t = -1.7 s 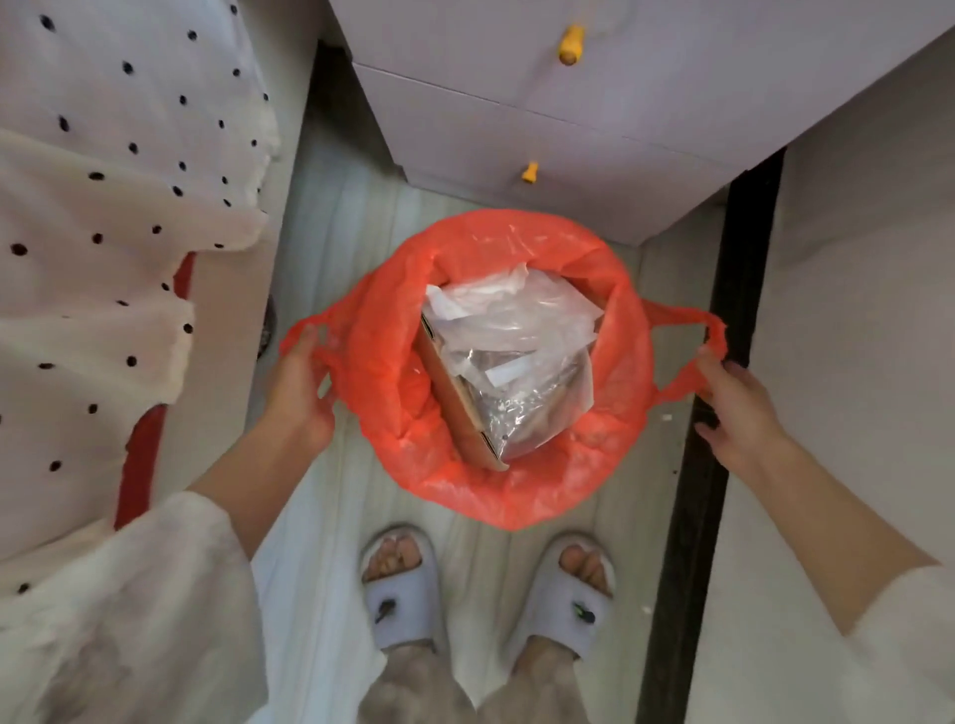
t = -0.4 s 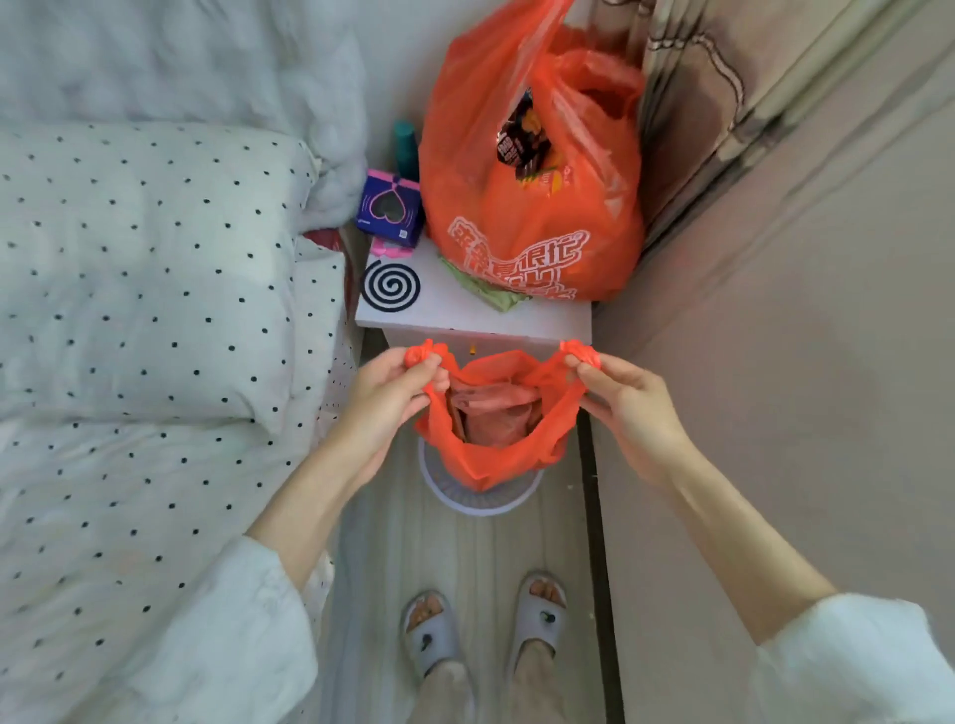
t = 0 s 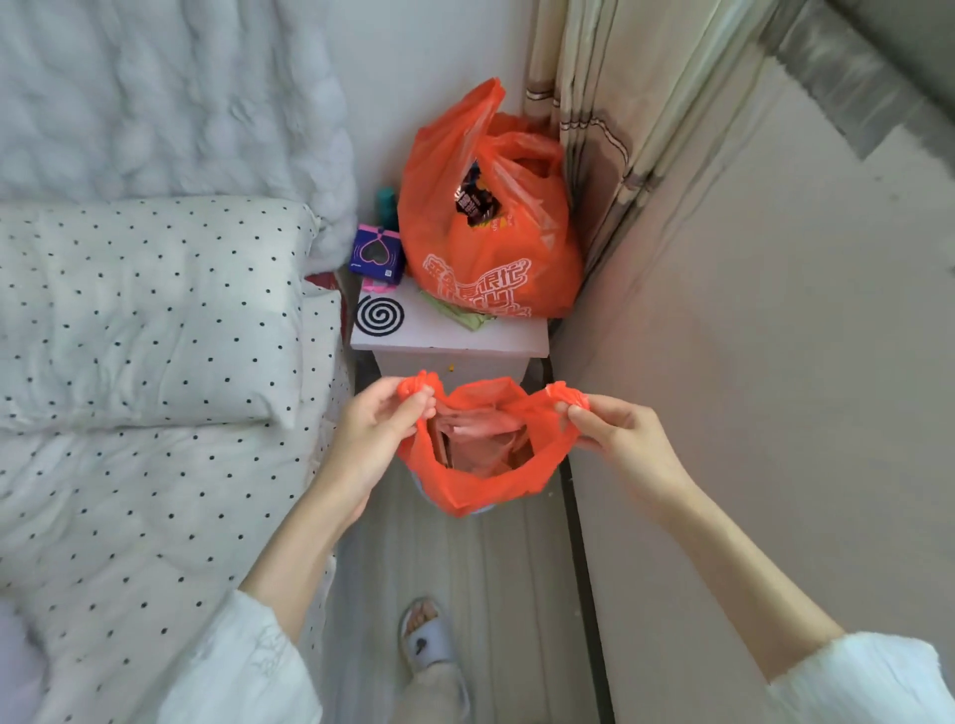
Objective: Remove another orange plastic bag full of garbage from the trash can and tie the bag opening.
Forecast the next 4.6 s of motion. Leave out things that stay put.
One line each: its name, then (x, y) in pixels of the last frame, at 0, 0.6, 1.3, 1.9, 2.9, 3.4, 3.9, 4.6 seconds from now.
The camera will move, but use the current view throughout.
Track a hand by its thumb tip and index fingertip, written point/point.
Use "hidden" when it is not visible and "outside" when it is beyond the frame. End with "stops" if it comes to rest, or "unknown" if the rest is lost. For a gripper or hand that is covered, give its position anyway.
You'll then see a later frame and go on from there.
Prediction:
orange plastic garbage bag: (485, 445) (515, 671) (488, 636) (476, 634) (484, 603) (487, 621) (477, 630) (476, 636)
left hand: (429, 390)/(440, 388) (454, 604)/(466, 598) (486, 574)/(488, 549) (467, 546)/(466, 541) (487, 579)/(454, 538) (440, 567)/(450, 566) (445, 580)/(441, 583) (428, 574)/(432, 589)
right hand: (565, 406)/(543, 399) (562, 605)/(549, 586) (518, 590)/(523, 568) (529, 574)/(521, 572) (504, 556)/(502, 544) (536, 579)/(529, 581) (516, 591)/(517, 583) (524, 590)/(526, 601)

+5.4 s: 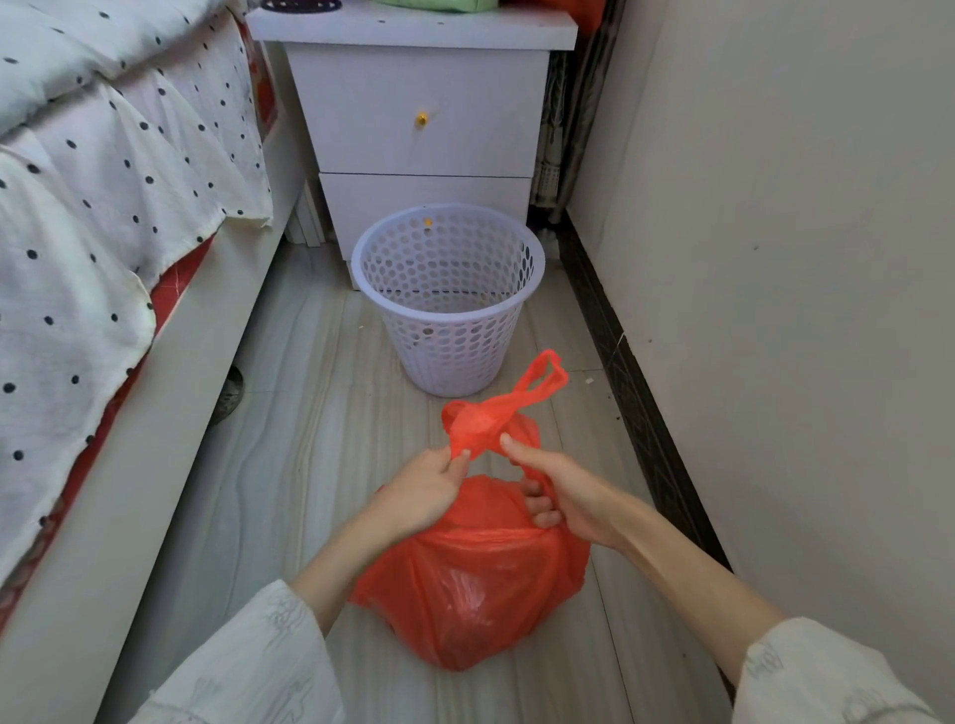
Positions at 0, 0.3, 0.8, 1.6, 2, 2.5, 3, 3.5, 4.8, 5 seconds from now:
orange plastic garbage bag: (475, 564) (473, 572) (470, 565) (467, 552) (469, 541) (490, 566) (484, 580) (485, 582) (498, 599) (496, 602)
left hand: (470, 442)/(469, 481) (505, 476)/(495, 497) (455, 452)/(464, 462) (467, 421)/(471, 392) (402, 389)/(411, 379) (327, 455)/(335, 450) (299, 425)/(312, 439) (391, 471)/(402, 482) (453, 423)/(456, 441) (454, 416)/(472, 427)
right hand: (492, 444)/(511, 467) (539, 400)/(516, 440) (516, 443)/(526, 478) (546, 391)/(514, 396) (628, 388)/(614, 411) (692, 453)/(679, 486) (642, 419)/(605, 431) (548, 468)/(529, 484) (496, 506)/(491, 535) (452, 537)/(450, 527)

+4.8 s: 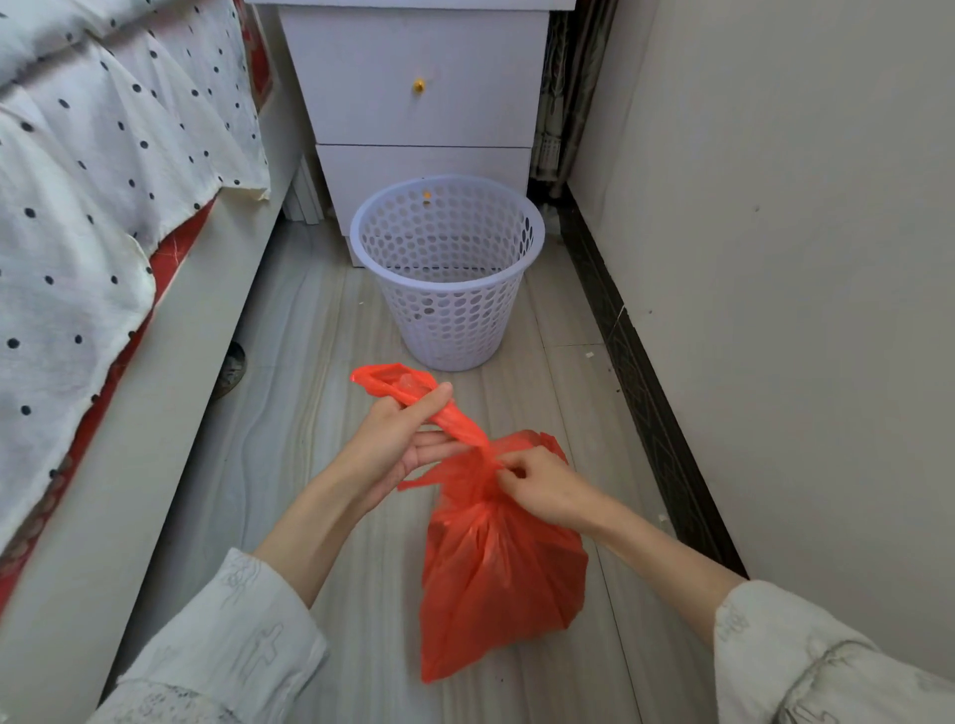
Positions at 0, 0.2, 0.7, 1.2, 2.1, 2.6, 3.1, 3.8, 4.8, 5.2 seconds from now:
orange plastic garbage bag: (497, 555) (495, 558) (501, 560) (492, 533) (487, 528) (470, 560) (481, 551) (488, 519) (543, 545) (541, 498)
left hand: (452, 386)/(455, 403) (454, 380)/(471, 390) (479, 492)/(456, 431) (469, 415)/(453, 451) (506, 497)/(509, 473) (501, 481)/(495, 485) (500, 474)/(494, 472) (476, 472)/(473, 481) (516, 490)/(502, 497) (504, 488)/(494, 490)
right hand: (496, 470)/(491, 496) (452, 498)/(451, 489) (477, 456)/(462, 460) (502, 425)/(494, 462) (516, 460)/(524, 470) (500, 491)/(498, 479) (509, 459)/(513, 446) (502, 482)/(495, 469) (559, 423)/(567, 437) (571, 418)/(574, 431)

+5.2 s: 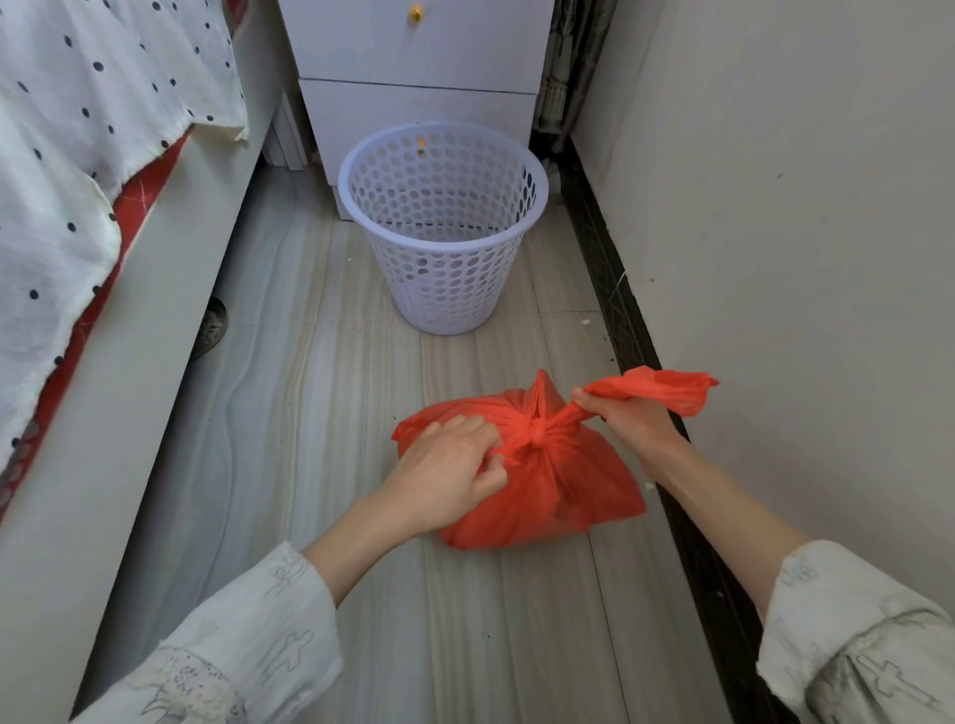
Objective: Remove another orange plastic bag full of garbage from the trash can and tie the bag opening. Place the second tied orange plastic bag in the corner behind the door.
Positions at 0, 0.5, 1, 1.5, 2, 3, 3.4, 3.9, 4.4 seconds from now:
orange plastic garbage bag: (537, 470) (507, 483) hidden hidden hidden hidden hidden hidden hidden
left hand: (502, 462)/(489, 461) (383, 494)/(393, 482) unknown
right hand: (570, 390)/(572, 403) (559, 394)/(580, 437) unknown

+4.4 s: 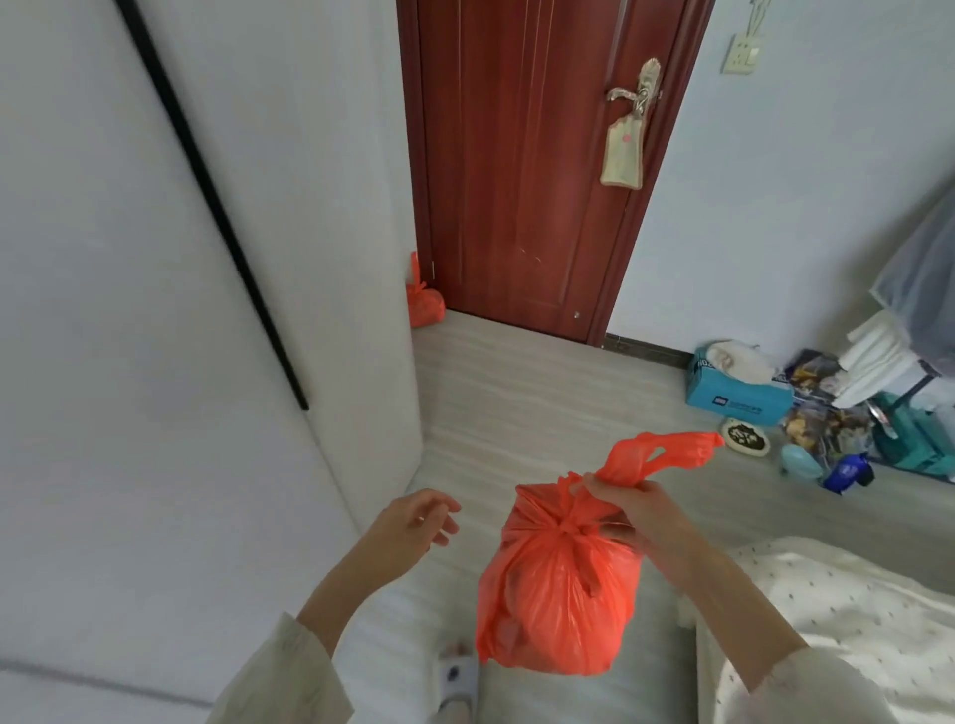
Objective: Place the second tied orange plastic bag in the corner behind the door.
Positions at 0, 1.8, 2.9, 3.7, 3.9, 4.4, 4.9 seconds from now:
orange plastic garbage bag: (560, 579) (413, 237) (387, 312) (399, 292) (399, 292) hidden hidden
left hand: (443, 506)/(462, 515) (399, 249)/(406, 240) (391, 309)/(393, 306) (422, 259)/(420, 256) (448, 260)/(445, 258) (555, 290)/(547, 290) (580, 393)/(566, 390)
right hand: (579, 480)/(570, 484) (420, 225)/(418, 230) (396, 305)/(391, 305) (410, 237)/(411, 239) (431, 235)/(435, 235) (504, 264)/(514, 262) (477, 367)/(492, 373)

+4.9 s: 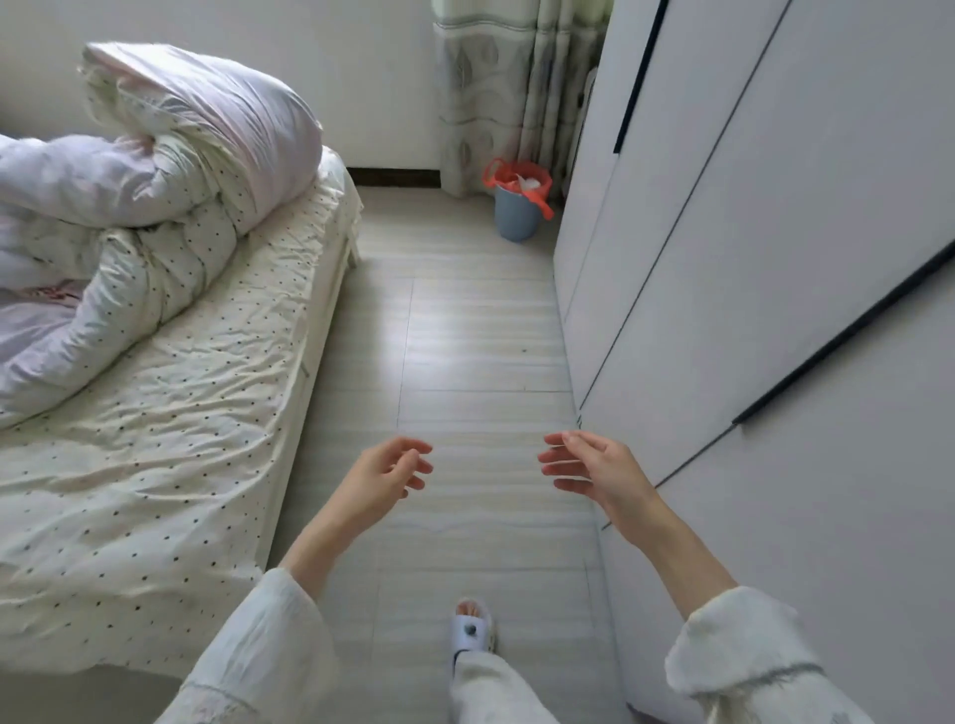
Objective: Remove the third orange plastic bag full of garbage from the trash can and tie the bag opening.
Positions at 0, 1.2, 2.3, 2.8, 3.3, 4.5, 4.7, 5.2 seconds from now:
orange plastic garbage bag: (519, 182) (519, 182) (519, 182) (520, 182) (524, 159) (550, 66) (546, 52) (512, 40)
left hand: (414, 452)/(434, 452) (431, 101)/(439, 102) (486, 116)/(487, 121) (498, 164)/(491, 156) (509, 145)/(510, 143) (546, 41)/(546, 37) (550, 18)/(548, 19) (509, 3)/(508, 5)
right hand: (565, 435)/(542, 444) (507, 97)/(499, 102) (540, 132)/(538, 135) (544, 205)/(543, 206) (553, 165)/(554, 160) (572, 52)/(567, 50) (571, 31)/(567, 34) (535, 20)/(531, 24)

